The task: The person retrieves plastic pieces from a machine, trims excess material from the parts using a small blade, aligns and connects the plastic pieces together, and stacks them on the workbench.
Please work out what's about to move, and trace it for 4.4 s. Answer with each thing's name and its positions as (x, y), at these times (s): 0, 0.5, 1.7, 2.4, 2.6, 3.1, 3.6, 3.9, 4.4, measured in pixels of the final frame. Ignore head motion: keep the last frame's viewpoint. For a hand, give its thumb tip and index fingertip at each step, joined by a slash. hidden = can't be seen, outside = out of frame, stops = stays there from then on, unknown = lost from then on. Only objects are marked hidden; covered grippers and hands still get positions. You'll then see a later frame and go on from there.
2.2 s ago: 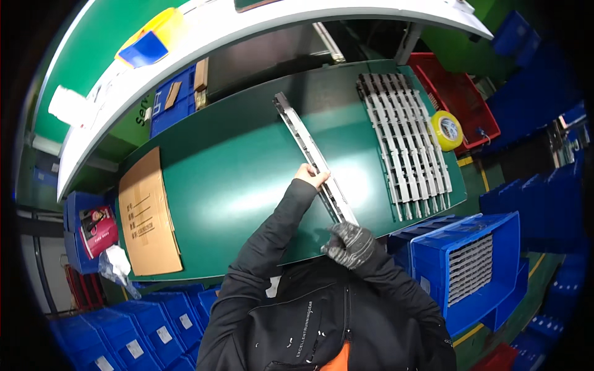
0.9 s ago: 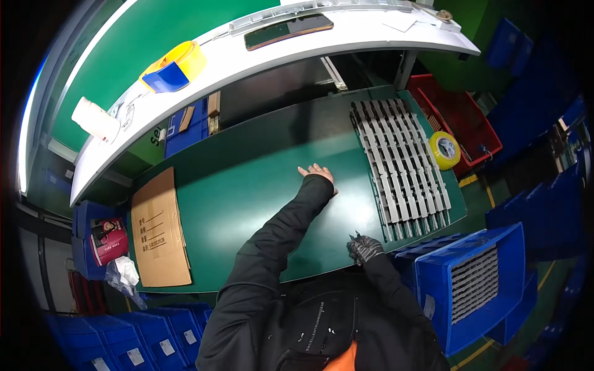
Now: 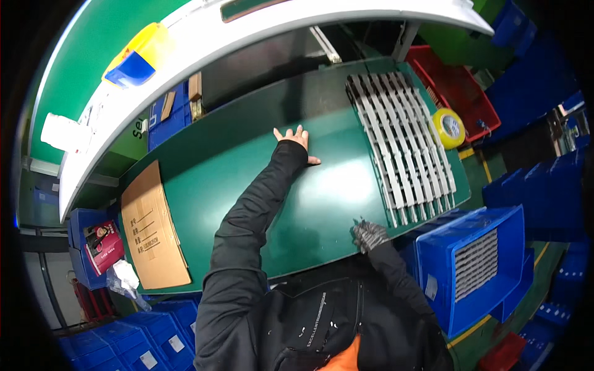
grey finned plastic strip: hidden hidden (222, 58) (230, 49) (225, 51) (244, 49) (301, 58) (279, 102) (288, 206)
grey finned plastic strip: hidden hidden hidden hidden hidden hidden hidden (295, 99) (305, 204)
small trimming blade: (361, 222) (363, 217) (374, 222) hidden hidden hidden hidden hidden (366, 225)
left hand: (318, 163)/(302, 133) (338, 271)/(337, 237) (253, 205)/(251, 190) (226, 86)/(222, 75) (218, 79)/(216, 68) (251, 60)/(249, 54) (296, 68)/(294, 66) (281, 129)/(279, 126) (288, 241)/(285, 230)
right hand: (356, 228)/(355, 232) (356, 223)/(355, 226) (365, 226)/(364, 228) (369, 232)/(369, 242) (368, 233)/(370, 241) (366, 235)/(366, 244) (367, 233)/(366, 243) (369, 230)/(367, 235) (361, 236)/(359, 236)

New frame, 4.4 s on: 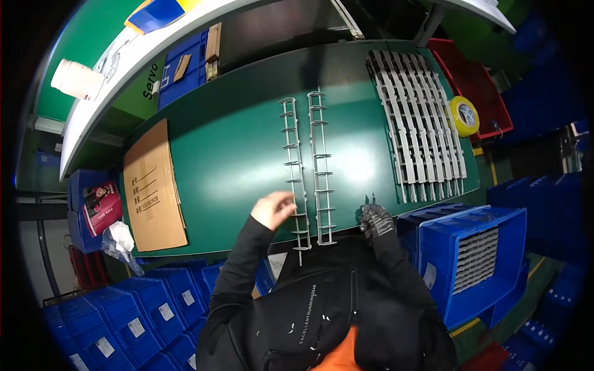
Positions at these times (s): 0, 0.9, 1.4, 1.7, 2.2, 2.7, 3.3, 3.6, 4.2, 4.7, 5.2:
grey finned plastic strip: (296, 172) (315, 204) (305, 208) (308, 211) (309, 208) (308, 205) (322, 211) (348, 185) (344, 189) (338, 178) (339, 192)
small trimming blade: (373, 200) (360, 181) (349, 165) (340, 178) (346, 190) (330, 202) hidden hidden hidden hidden hidden
left hand: (293, 208)/(291, 197) (289, 247)/(295, 241) (301, 218)/(312, 206) (302, 221)/(311, 210) (304, 219)/(314, 209) (305, 214)/(316, 205) (312, 212)/(335, 213) (301, 220)/(312, 208) (306, 224)/(320, 216) (309, 212)/(314, 214) (316, 222)/(318, 219)
right hand: (367, 210)/(365, 211) (341, 158)/(336, 159) (353, 174)/(345, 174) (349, 187)/(348, 187) (355, 198)/(352, 197) (338, 211)/(342, 205) (359, 178)/(342, 176) (398, 142)/(375, 145) (351, 192)/(346, 188) (368, 189)/(366, 186) (347, 186)/(343, 180)

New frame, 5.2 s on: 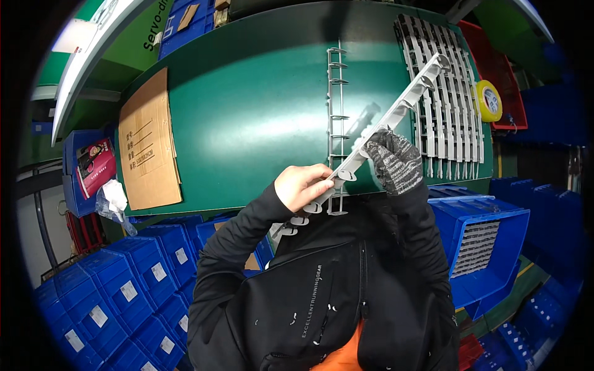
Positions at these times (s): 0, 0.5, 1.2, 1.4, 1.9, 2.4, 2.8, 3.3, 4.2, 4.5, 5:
grey finned plastic strip: (359, 153) (337, 149) (356, 130) (389, 122) (366, 95) (364, 110) (377, 100) (364, 93) (290, 104) (282, 100) (303, 101)
grey finned plastic strip: (336, 124) (336, 124) (336, 124) (336, 124) (336, 124) (336, 124) (336, 124) (336, 124) (336, 124) (333, 121) (334, 107)
small trimming blade: hidden (354, 156) (365, 134) (358, 138) (338, 149) (380, 130) (366, 134) (349, 129) (325, 150) (327, 137) (337, 139)
left hand: (330, 183)/(331, 180) (333, 184)/(328, 182) (336, 175)/(335, 165) (310, 167)/(313, 141) (317, 153)/(326, 157) (317, 154)/(318, 159) (328, 168)/(328, 166) (310, 166)/(314, 160) (271, 138)/(302, 140) (269, 142)/(286, 141) (273, 115)/(276, 109)
right hand: (370, 148)/(366, 141) (366, 163)/(364, 161) (358, 149)/(358, 143) (402, 124)/(396, 120) (352, 162)/(351, 158) (384, 142)/(372, 152) (356, 151)/(352, 149) (336, 147)/(337, 141) (332, 157)/(329, 156) (326, 150)/(338, 138) (343, 147)/(350, 138)

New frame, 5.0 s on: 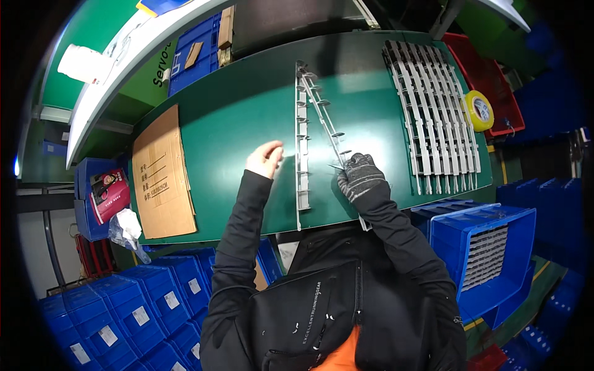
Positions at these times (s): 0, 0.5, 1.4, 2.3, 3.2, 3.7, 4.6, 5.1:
grey finned plastic strip: (332, 139) (229, 181) (288, 233) (296, 232) (299, 228) (294, 235) (283, 172) (343, 171)
small trimming blade: (338, 168) (336, 173) (332, 185) (334, 187) (336, 183) (358, 172) (346, 195) (391, 174)
left hand: (278, 150)/(280, 145) (145, 112)/(153, 97) (320, 174)/(324, 181) (321, 175)/(328, 180) (322, 174)/(330, 180) (327, 185)/(326, 183) (160, 199)/(181, 215) (180, 195)/(200, 201)
right hand: (344, 175)/(349, 166) (330, 202)/(329, 187) (337, 199)/(341, 194) (332, 203)/(331, 195) (336, 198)/(335, 192) (340, 188)/(340, 190) (358, 151)/(354, 149) (403, 133)/(398, 134)

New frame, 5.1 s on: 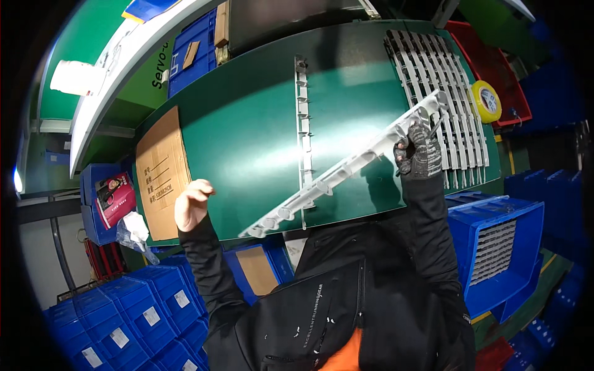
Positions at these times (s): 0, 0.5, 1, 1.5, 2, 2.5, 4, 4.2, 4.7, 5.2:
grey finned plastic strip: (303, 132) (303, 132) (303, 132) (303, 132) (303, 132) (303, 132) (303, 132) (303, 132) (303, 132) (315, 142)
grey finned plastic strip: (351, 167) (319, 183) (316, 183) (308, 180) (320, 174) (322, 176) (360, 120) (369, 114) (351, 131) (355, 136)
small trimming blade: (400, 170) (358, 144) (340, 179) (359, 163) (347, 150) (376, 141) (346, 169) (347, 180) (359, 153) (369, 149)
left hand: (183, 196)/(204, 200) (321, 152)/(341, 180) (314, 156)/(332, 167) (306, 148)/(323, 167) (322, 164)/(316, 176) (321, 163)/(316, 175) (325, 173)/(334, 180) (331, 177)/(331, 179) (340, 194)/(333, 171) (316, 174)/(317, 164)
right hand: (413, 127)/(408, 128) (359, 153)/(363, 144) (350, 186)/(352, 183) (370, 175)/(363, 176) (364, 163)/(360, 158) (373, 157)/(366, 157) (359, 180)/(358, 176) (353, 190)/(350, 198) (354, 170)/(364, 152) (363, 168)/(360, 158)

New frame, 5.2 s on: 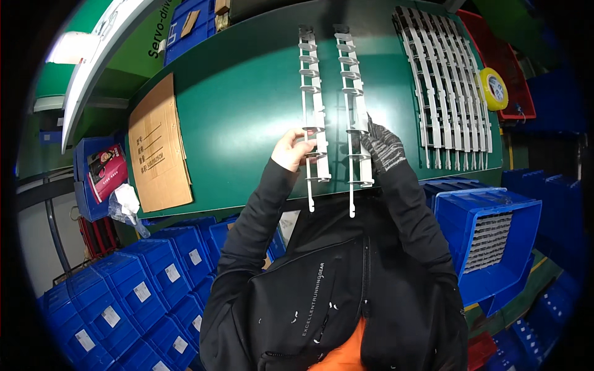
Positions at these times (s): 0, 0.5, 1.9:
grey finned plastic strip: (313, 107) (333, 118) (373, 65)
grey finned plastic strip: (355, 107) (357, 119) (377, 70)
small trimming blade: (369, 121) (378, 134) hidden
left hand: (312, 143)/(313, 134) (331, 158)/(334, 147) (375, 92)/(362, 83)
right hand: (362, 139)/(359, 129) (367, 150)/(363, 142) (375, 151)/(384, 132)

